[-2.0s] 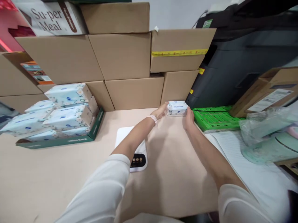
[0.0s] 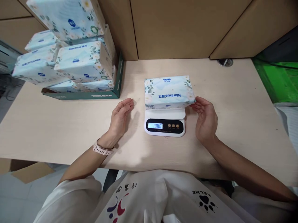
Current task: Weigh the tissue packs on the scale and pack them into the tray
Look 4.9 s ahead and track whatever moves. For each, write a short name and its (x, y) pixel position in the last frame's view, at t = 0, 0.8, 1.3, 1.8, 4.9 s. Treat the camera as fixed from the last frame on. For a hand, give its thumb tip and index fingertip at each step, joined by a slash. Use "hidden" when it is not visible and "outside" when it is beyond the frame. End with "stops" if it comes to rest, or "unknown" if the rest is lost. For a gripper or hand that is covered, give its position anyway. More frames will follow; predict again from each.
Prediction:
right hand: (207, 103)/(196, 99) (208, 103)/(195, 99) (207, 103)/(194, 99) (214, 98)/(195, 96) unknown

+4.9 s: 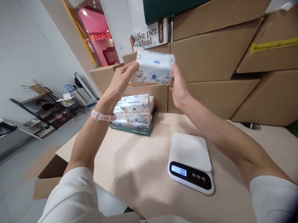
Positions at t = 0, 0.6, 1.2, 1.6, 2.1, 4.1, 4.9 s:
floral Manhua tissue pack: (155, 68) (197, 141) (195, 143) (195, 143) (195, 143) (279, 125) (271, 134)
left hand: (138, 63)/(144, 64) (178, 154)/(178, 139) (161, 142)/(162, 138) (160, 143)/(162, 140) (160, 144)/(161, 141) (272, 126)/(268, 122) (169, 114)/(165, 94)
right hand: (178, 62)/(165, 65) (223, 161)/(215, 139) (244, 164)/(230, 153) (249, 163)/(224, 162) (250, 163)/(225, 163) outside (296, 124)/(293, 111)

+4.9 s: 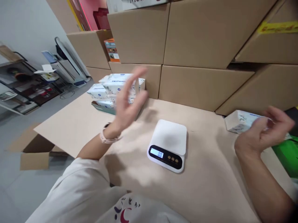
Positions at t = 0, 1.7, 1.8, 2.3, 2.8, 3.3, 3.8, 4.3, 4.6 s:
floral Manhua tissue pack: (116, 84) (174, 129) stops
right hand: (268, 117)/(270, 103) (206, 145)/(199, 134) (218, 146)/(206, 137) (220, 145)/(205, 139) (219, 145)/(203, 139) (219, 145)/(203, 140) (220, 146)/(200, 148) (219, 147)/(200, 152) (218, 146)/(201, 153)

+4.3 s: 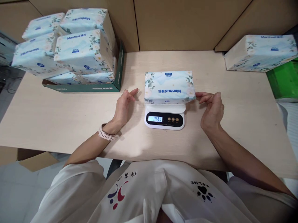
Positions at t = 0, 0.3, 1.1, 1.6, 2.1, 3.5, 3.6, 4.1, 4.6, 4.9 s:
floral Manhua tissue pack: (169, 87) (169, 87) (162, 91) (272, 73) (273, 72) (260, 74) stops
floral Manhua tissue pack: (83, 52) (83, 52) (83, 52) (83, 52) (83, 52) (152, 57) (168, 70) (168, 90) stops
left hand: (126, 88)/(131, 101) (127, 88)/(131, 102) (139, 98)/(147, 88) (277, 92)/(256, 63) (287, 81)/(251, 55) (123, 106)/(114, 74) (140, 120)/(134, 85) (149, 115)/(147, 92) (131, 96)/(131, 93) (132, 97)/(133, 94)
right hand: (221, 93)/(199, 105) (221, 92)/(199, 105) (202, 100)/(188, 89) outside outside (206, 60)/(184, 54) (213, 84)/(193, 73) (195, 101)/(186, 90) (215, 93)/(202, 90) (217, 94)/(200, 98)

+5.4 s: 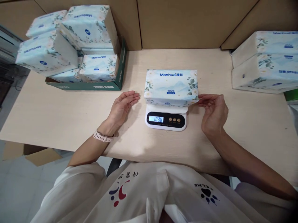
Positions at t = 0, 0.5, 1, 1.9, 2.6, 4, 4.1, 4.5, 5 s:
floral Manhua tissue pack: (171, 88) (171, 88) (171, 88) (171, 88) (171, 88) outside outside outside outside
left hand: (134, 96)/(134, 93) (134, 96)/(134, 93) (134, 97)/(134, 94) (134, 97)/(135, 94) (134, 98)/(136, 97) outside outside (217, 11)/outside (55, 15)/(64, 26)
right hand: (224, 93)/(202, 100) (223, 93)/(201, 99) (225, 93)/(201, 99) (229, 91)/(200, 99) (215, 100)/(196, 104) outside outside outside (117, 11)/(115, 22)

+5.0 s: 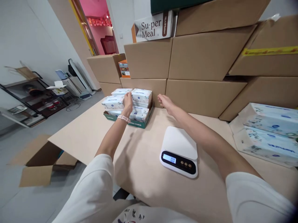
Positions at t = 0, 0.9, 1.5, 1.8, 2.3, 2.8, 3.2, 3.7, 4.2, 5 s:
floral Manhua tissue pack: (142, 97) (146, 98) (182, 117) (184, 134) stops

